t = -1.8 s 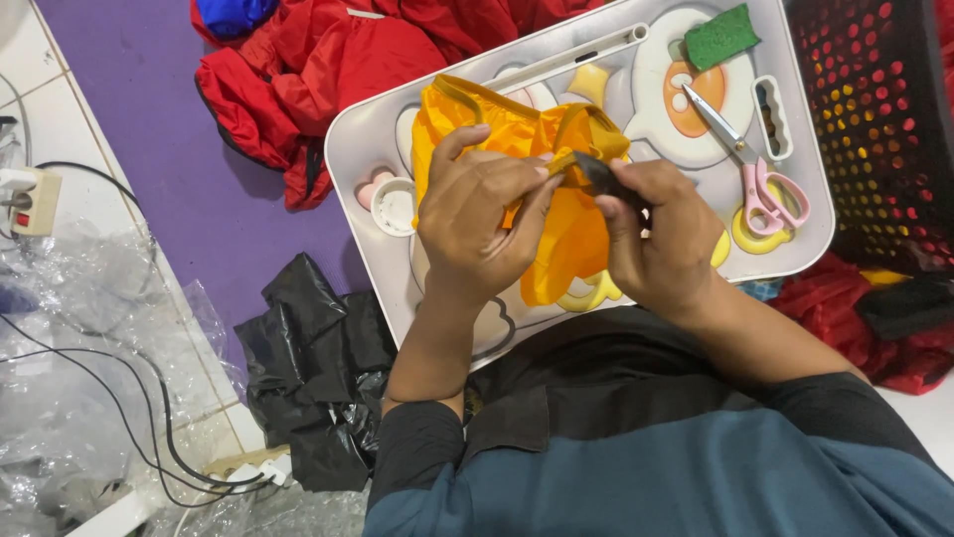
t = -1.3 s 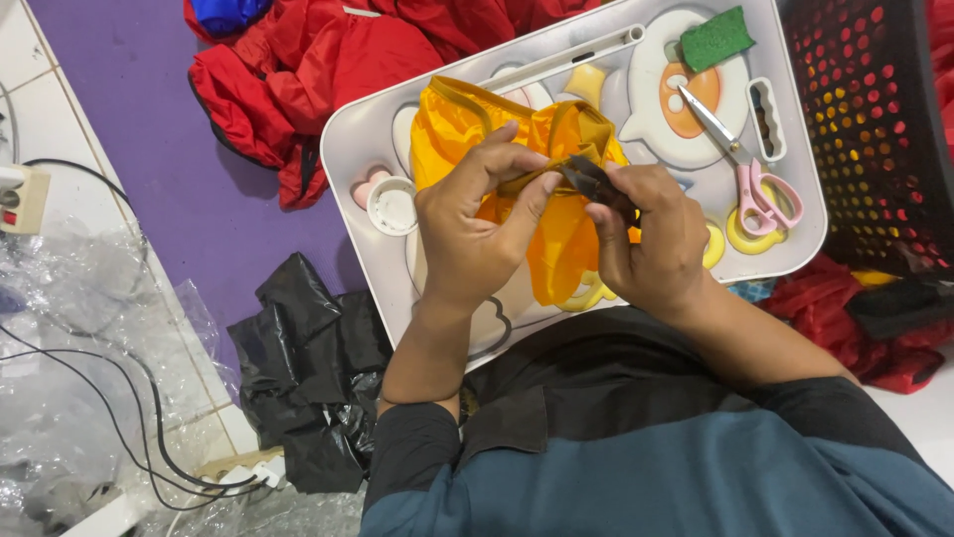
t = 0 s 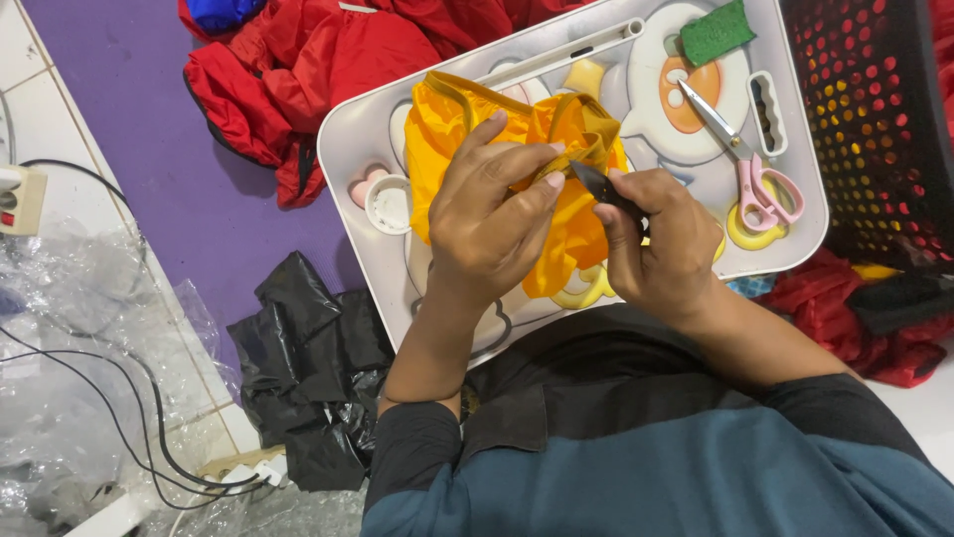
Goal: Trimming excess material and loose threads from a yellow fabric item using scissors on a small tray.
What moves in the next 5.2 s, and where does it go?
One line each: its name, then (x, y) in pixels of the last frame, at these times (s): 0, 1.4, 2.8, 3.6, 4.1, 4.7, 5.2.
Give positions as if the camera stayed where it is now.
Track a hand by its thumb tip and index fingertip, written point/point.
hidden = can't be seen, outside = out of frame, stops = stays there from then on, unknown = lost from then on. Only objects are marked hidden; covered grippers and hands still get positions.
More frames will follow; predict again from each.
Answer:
yellow fabric cover with elastic trim: (537, 157) (539, 152) (528, 220) (528, 202) (501, 155) stops
black thread snips: (608, 192) hidden (544, 213) (535, 205) (506, 218) stops
left hand: (563, 169)/(567, 183) (561, 173)/(558, 194) (533, 188)/(510, 206) (541, 180)/(526, 207) (538, 176)/(535, 207) (544, 178)/(545, 200) (544, 180)/(546, 198)
right hand: (599, 200)/(618, 170) (659, 179)/(663, 141) (592, 210)/(601, 174) (611, 220)/(639, 167) (575, 224)/(604, 178) (579, 206)/(604, 172) (585, 209)/(606, 177)

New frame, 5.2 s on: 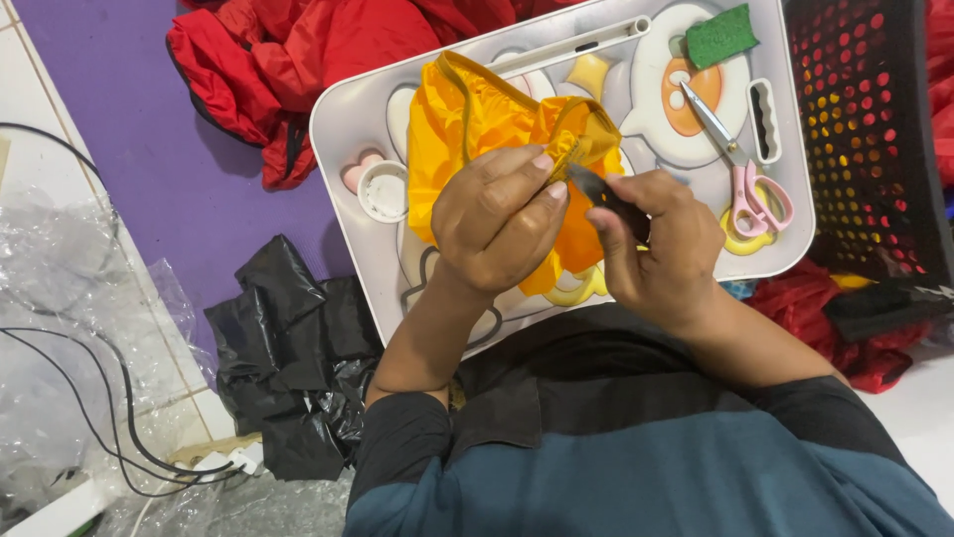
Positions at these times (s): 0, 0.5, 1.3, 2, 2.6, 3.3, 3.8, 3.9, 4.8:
yellow fabric cover with elastic trim: (514, 140) (521, 140) (552, 187) (530, 181) (535, 184) (540, 167) stops
black thread snips: hidden (640, 191) (681, 172) (659, 177) stops
pink-handled scissors: (738, 158) (738, 158) (738, 158) (737, 163) (832, 148) (659, 204) (660, 203) stops
left hand: (563, 172)/(562, 190) (559, 161)/(555, 188) (545, 166)/(534, 147) (520, 163)/(503, 147) (545, 174)/(524, 183) (549, 156)/(542, 182) (548, 159)/(545, 177) (547, 159)/(545, 177) (541, 160)/(538, 185)
right hand: (597, 204)/(618, 173) (600, 202)/(623, 173) (661, 186)/(679, 169) (751, 221)/(770, 210) (811, 218)/(837, 185) (677, 253)/(692, 224) (672, 241)/(695, 232) (671, 241)/(696, 234) (683, 244)/(697, 222)

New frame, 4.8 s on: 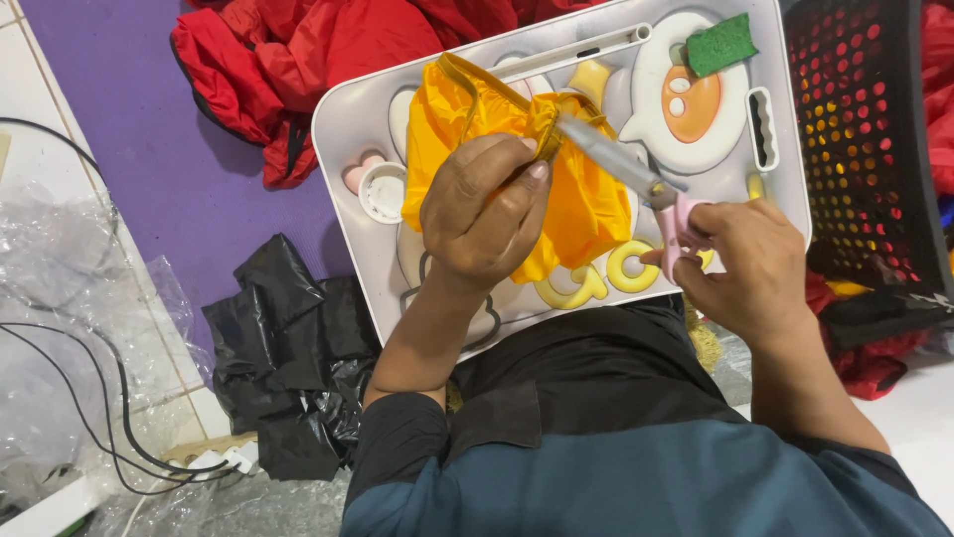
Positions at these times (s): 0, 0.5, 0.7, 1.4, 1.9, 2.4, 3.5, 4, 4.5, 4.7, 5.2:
yellow fabric cover with elastic trim: (537, 157) (536, 158) (537, 158) (545, 178) (549, 175) (536, 174) (531, 178) (535, 176) (532, 169) (531, 174) (504, 153)
pink-handled scissors: (662, 195) (655, 196) (658, 197) (645, 198) (644, 193) (636, 196) (740, 123) (728, 157) stops
left hand: (539, 156)/(535, 180) (542, 158)/(540, 177) (542, 159)/(541, 181) (536, 152)/(524, 152) (537, 144)/(524, 145) (528, 134)/(536, 128) (520, 145)/(526, 107) (517, 153)/(534, 119) (540, 166)/(536, 151) (508, 146)/(500, 136) (530, 168)/(524, 155)
right hand: (678, 244)/(691, 222) (672, 241)/(688, 224) (668, 240)/(691, 227) (661, 249)/(677, 223) (647, 244)/(669, 226) (651, 244)/(658, 223) (747, 188)/(767, 161) (745, 215)/(750, 194) (628, 193)/(653, 157) (602, 179)/(620, 187) (562, 189)/(571, 169)

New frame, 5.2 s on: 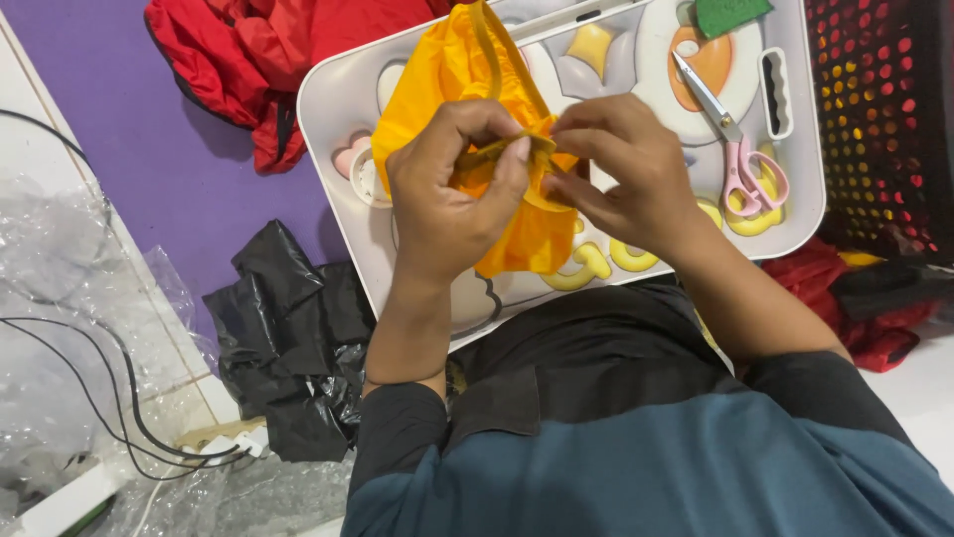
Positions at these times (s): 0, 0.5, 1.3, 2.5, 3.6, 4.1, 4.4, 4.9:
yellow fabric cover with elastic trim: (492, 134) (501, 146) (512, 128) (529, 151) (534, 156) (538, 155) (535, 148) (539, 155)
left hand: (519, 150)/(511, 136) (478, 115)/(482, 100) (531, 147)/(545, 135) (522, 161)/(509, 163) (509, 150)/(503, 176) (526, 160)/(519, 171) (563, 169)/(566, 146) (526, 155)/(530, 140)
right hand: (556, 170)/(564, 148) (610, 135)/(606, 115) (597, 157)/(600, 158) (653, 108)/(659, 121) (706, 98)/(709, 125) (673, 125)/(680, 153) (646, 133)/(653, 156) (643, 115)/(667, 118)

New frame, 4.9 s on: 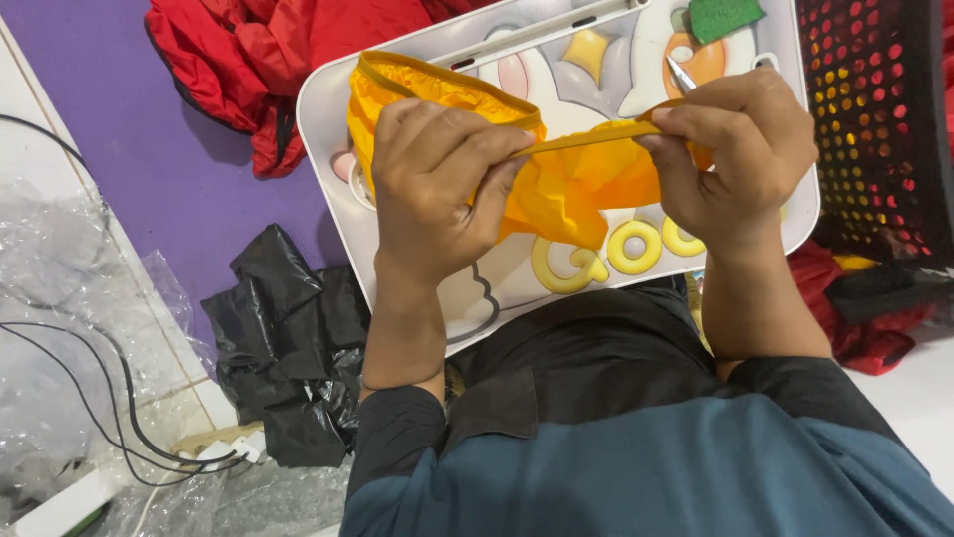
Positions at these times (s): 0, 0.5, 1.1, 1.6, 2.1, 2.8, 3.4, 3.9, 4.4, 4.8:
yellow fabric cover with elastic trim: (537, 157) (525, 167) (516, 159) (549, 151) (497, 199) (454, 208) (483, 193) (484, 198) (477, 199) (488, 195)
left hand: (524, 156)/(528, 142) (500, 158)/(489, 165) (536, 151)/(509, 174) (558, 173)/(558, 168) (448, 234)/(452, 243) (435, 192)/(434, 175) (473, 177)/(470, 194) (473, 184)/(474, 211) (512, 212)/(503, 190) (538, 198)/(534, 192)
right hand: (639, 118)/(663, 121) (661, 113)/(672, 120) (612, 178)/(614, 171) (639, 166)/(638, 152) (664, 127)/(655, 143) (544, 175)/(549, 178) (604, 143)/(609, 146) (607, 155)/(618, 161) (579, 184)/(589, 185) (587, 176)/(588, 175)

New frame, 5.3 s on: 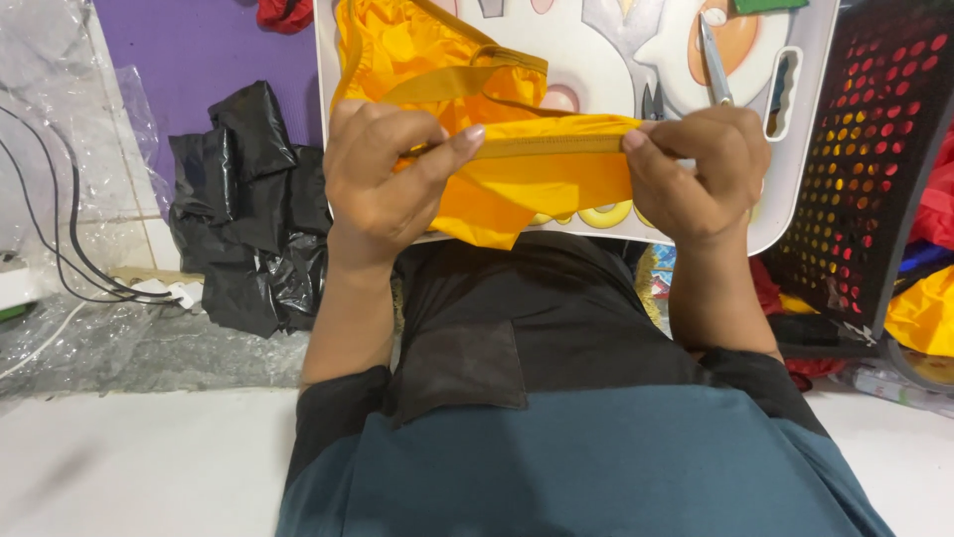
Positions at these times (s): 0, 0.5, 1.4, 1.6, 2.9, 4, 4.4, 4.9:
yellow fabric cover with elastic trim: (484, 116) (484, 122) (507, 137) (541, 142) (591, 77) (501, 94) (502, 109) (509, 113)
left hand: (469, 138)/(482, 133) (466, 141)/(480, 153) (475, 149)/(468, 160) (504, 141)/(497, 151) (533, 83)/(533, 59) (498, 184)/(505, 157) (498, 163)/(489, 169) (480, 157)/(467, 170)
right hand: (633, 118)/(635, 144) (662, 138)/(659, 171) (693, 127)/(694, 142) (793, 118)/(793, 135) unknown

